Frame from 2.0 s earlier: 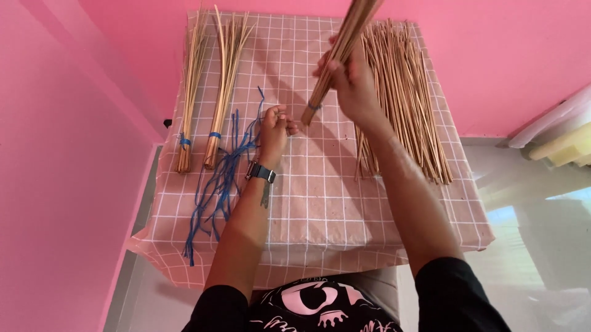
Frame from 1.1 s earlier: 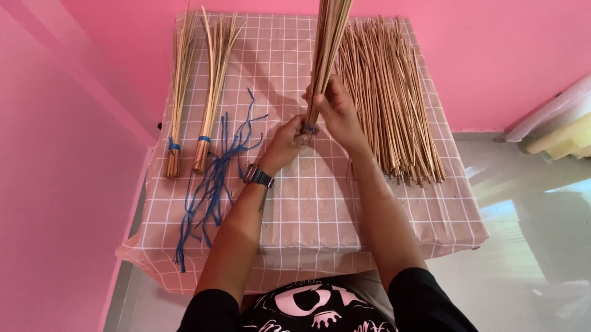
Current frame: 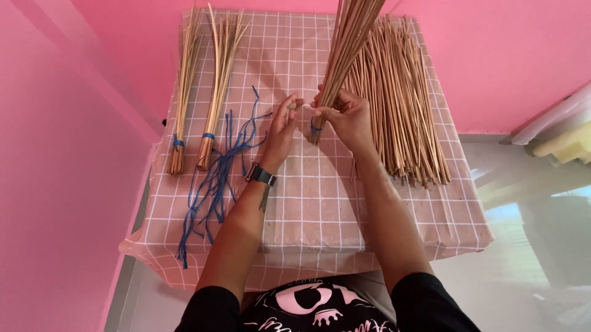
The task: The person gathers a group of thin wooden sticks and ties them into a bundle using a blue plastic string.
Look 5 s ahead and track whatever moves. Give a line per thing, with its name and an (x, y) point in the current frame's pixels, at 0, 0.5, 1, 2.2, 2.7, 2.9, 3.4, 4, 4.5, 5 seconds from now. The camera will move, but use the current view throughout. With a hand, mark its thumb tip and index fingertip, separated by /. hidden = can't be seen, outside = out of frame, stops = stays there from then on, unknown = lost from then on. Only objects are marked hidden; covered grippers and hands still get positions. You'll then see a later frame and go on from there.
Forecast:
stick bundle tied with blue string: (339, 60) (336, 59) (324, 59) (324, 61) (335, 56) (349, 48) (260, 53) (201, 88) (207, 87) (209, 87)
left hand: (295, 111)/(297, 94) (313, 131)/(314, 118) (317, 142)/(328, 124) (301, 120)/(303, 94) (300, 123)/(307, 94) (324, 134)/(324, 94) (260, 87)/(256, 70) (203, 122)/(196, 115) (225, 131)/(187, 107) (227, 129)/(188, 109)
right hand: (315, 108)/(319, 87) (311, 105)/(318, 94) (318, 113)/(314, 91) (308, 115)/(310, 108) (314, 114)/(318, 111) (323, 104)/(325, 87) (366, 83)/(362, 66) (362, 86)/(362, 69) (356, 90)/(356, 73) (355, 94)/(354, 78)

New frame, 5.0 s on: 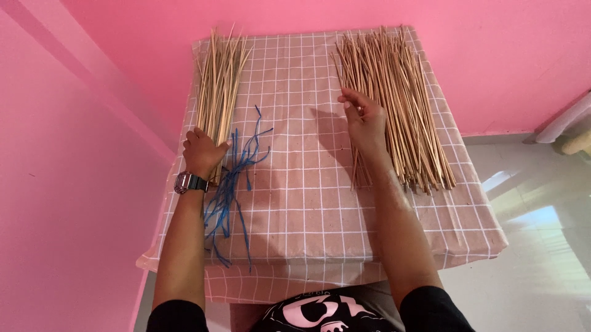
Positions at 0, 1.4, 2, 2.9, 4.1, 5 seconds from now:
handful of loose wooden sticks: hidden (365, 103) (364, 98) (355, 69) (304, 108) (300, 90)
left hand: (230, 144)/(194, 128) (301, 134)/(297, 117) (301, 135)/(299, 119) (294, 133)/(291, 118) (297, 127)/(300, 133) (300, 97)/(301, 100)
right hand: (346, 103)/(344, 88) (363, 128)/(372, 123) (353, 112)/(358, 116) (332, 106)/(340, 90) (295, 142)/(293, 140) (297, 139)/(309, 123)

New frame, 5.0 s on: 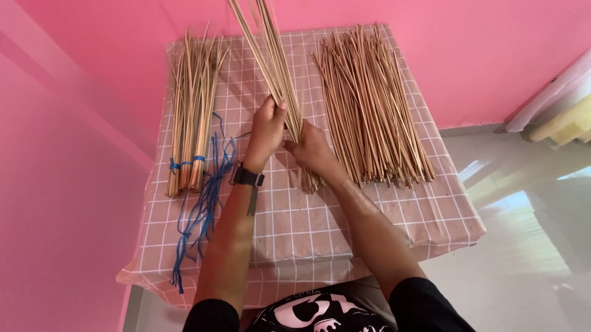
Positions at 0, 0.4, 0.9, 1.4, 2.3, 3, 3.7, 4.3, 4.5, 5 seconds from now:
handful of loose wooden sticks: (284, 92) (305, 79) (291, 80) (273, 82) (286, 113) (301, 102) (292, 104) (296, 99) (303, 96) (307, 99)
left hand: (285, 99)/(286, 102) (327, 116)/(304, 76) (315, 112)/(311, 91) (304, 110)/(300, 122) (277, 127)/(278, 131) (278, 136)/(278, 140) (279, 127)/(283, 137) (283, 136)/(283, 127) (275, 135)/(274, 127) (277, 140)/(274, 141)
right hand: (283, 141)/(294, 125) (290, 125)/(296, 114) (273, 148)/(276, 124) (270, 158)/(271, 151) (278, 144)/(276, 148) (290, 136)/(291, 139) (281, 136)/(283, 136) (286, 127)/(284, 132) (291, 125)/(293, 129) (294, 123)/(297, 127)

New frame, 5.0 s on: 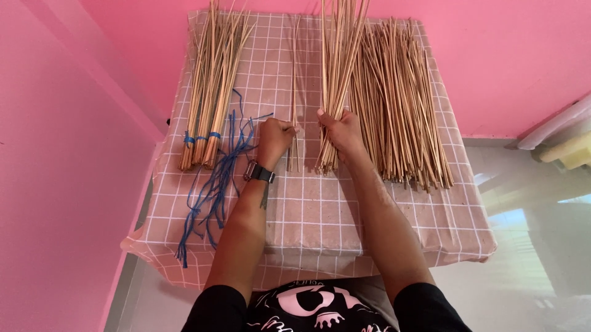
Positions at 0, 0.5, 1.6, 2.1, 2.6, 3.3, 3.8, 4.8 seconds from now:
left hand: (298, 127)/(295, 128) (300, 133)/(294, 135) (300, 128)/(295, 124) (298, 131)/(295, 129) (296, 132)/(293, 130) (315, 127)/(318, 125) (296, 117)/(298, 113) (298, 138)/(291, 126)

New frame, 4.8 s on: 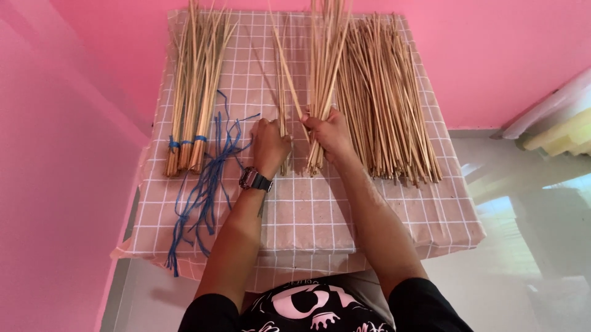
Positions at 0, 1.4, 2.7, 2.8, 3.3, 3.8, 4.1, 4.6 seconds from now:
handful of loose wooden sticks: (322, 88) (326, 86) (308, 92) (308, 93) (310, 90) (309, 92) (313, 91) (315, 92)
left hand: (289, 138)/(281, 127) (289, 131)/(283, 122) (287, 114)/(292, 117) (282, 112)/(287, 116) (273, 117)/(271, 108) (275, 122)/(275, 116) (283, 111)/(284, 109) (277, 107)/(285, 109)
right hand: (303, 118)/(305, 111) (308, 112)/(309, 111) (291, 124)/(293, 122) (292, 124)/(295, 122) (303, 121)/(299, 118) (298, 119)/(299, 122) stops

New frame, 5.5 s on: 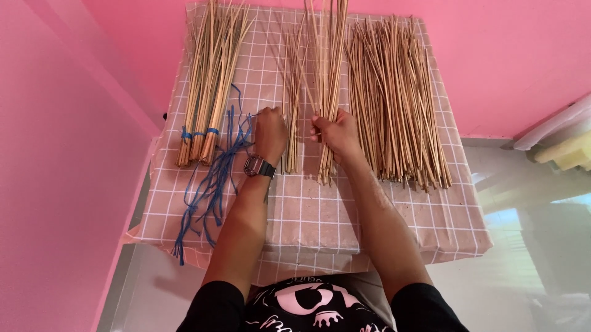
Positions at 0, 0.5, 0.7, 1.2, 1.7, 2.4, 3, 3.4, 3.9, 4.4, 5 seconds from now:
handful of loose wooden sticks: (330, 92) (330, 91) (323, 92) (329, 91) (343, 92) (335, 91) (321, 96) (327, 94) (340, 91) (343, 90) (333, 91)
left hand: (278, 118)/(281, 115) (290, 108)/(291, 98) (304, 112)/(307, 111) (279, 101)/(282, 106) (278, 105)/(281, 107) (286, 117)/(284, 115) (304, 112)/(308, 113) (286, 102)/(289, 100) (280, 113)/(281, 103) (280, 113)/(276, 105) (302, 110)/(301, 105)
right hand: (315, 116)/(319, 112) (310, 119)/(317, 107) (304, 122)/(307, 114) (313, 115)/(316, 111) (327, 112)/(327, 111) (319, 114)/(320, 116) (306, 119)/(307, 123) (313, 117)/(318, 122) (321, 109)/(326, 116) (324, 107)/(328, 116) (315, 111)/(321, 118)

